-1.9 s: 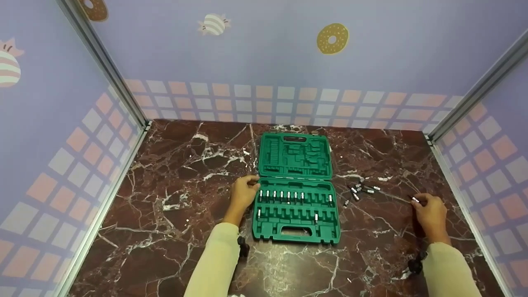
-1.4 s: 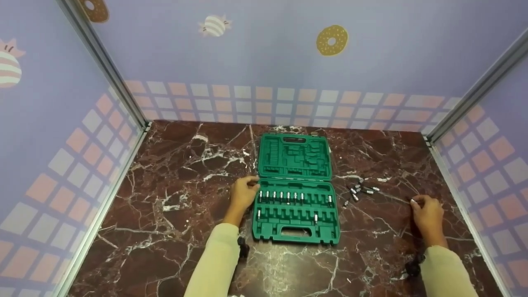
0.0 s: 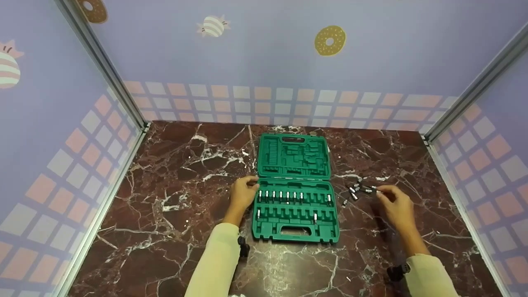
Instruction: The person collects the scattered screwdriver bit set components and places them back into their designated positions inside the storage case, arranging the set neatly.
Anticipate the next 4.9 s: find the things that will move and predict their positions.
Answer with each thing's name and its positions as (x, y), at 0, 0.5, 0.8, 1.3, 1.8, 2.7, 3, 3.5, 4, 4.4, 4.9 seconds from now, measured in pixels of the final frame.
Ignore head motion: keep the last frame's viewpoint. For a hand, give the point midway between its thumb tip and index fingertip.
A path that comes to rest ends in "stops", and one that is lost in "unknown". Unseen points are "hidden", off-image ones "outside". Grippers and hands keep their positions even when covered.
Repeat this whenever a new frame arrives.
silver socket bit with dark tip: (378, 191) (360, 190) (349, 191) (332, 192) (319, 193) (309, 196) stops
right hand: (374, 188) (356, 186) (345, 187) (327, 188) (315, 189) (305, 191) (304, 191) (304, 189) (305, 188) (313, 187) (334, 180)

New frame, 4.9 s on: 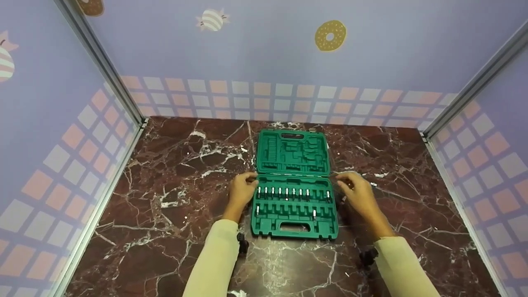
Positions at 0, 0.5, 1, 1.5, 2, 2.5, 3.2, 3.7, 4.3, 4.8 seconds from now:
silver socket bit with dark tip: hidden (343, 200) (344, 199) (344, 199) (344, 198) (337, 193) (325, 191) (317, 191) stops
right hand: (333, 177) (340, 187) (339, 194) (338, 195) (339, 195) (333, 190) (321, 188) (313, 188) stops

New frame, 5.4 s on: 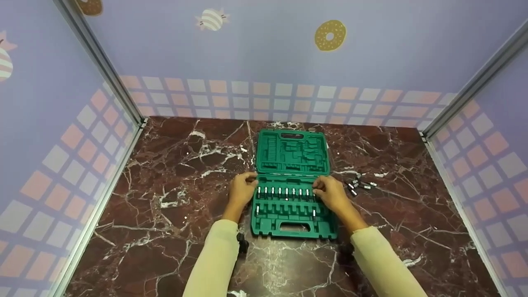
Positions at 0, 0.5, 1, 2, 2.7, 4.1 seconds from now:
right hand: (310, 186) (312, 186) (323, 183) (350, 188) stops

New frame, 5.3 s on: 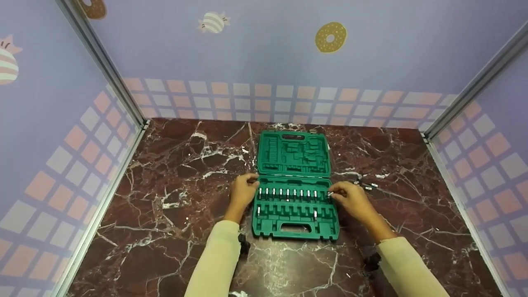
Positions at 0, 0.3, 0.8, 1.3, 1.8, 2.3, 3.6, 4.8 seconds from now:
right hand: (327, 190) (323, 191) (320, 191) (318, 188) (318, 187) (318, 187) (350, 180) (369, 181)

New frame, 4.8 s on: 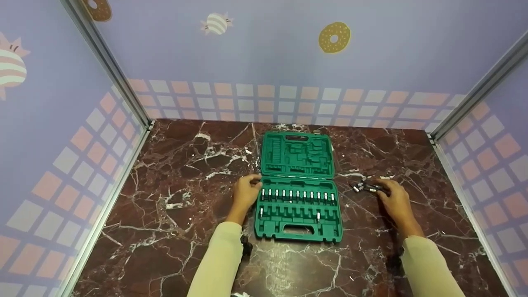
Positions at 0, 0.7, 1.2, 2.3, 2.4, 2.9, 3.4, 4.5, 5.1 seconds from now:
silver socket bit with dark tip: (378, 186) (379, 187) (379, 188) (369, 190) (366, 190) (351, 191) (336, 193) (295, 200) (277, 207)
right hand: (374, 182) (375, 183) (376, 183) (365, 185) (362, 186) (347, 187) (333, 190) (291, 197) (273, 203)

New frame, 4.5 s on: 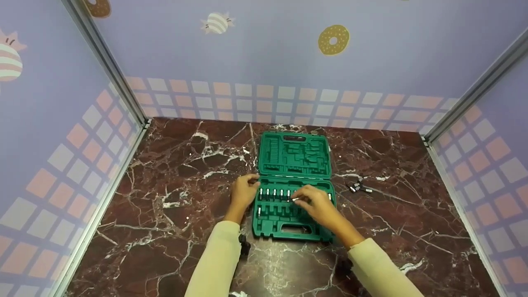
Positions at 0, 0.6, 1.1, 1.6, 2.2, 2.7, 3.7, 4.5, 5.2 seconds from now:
silver socket bit with dark tip: (294, 200) (275, 206) (270, 207) stops
right hand: (290, 197) (272, 203) (267, 204) (262, 205) (263, 203) (263, 202) (266, 202) (295, 201) (328, 192)

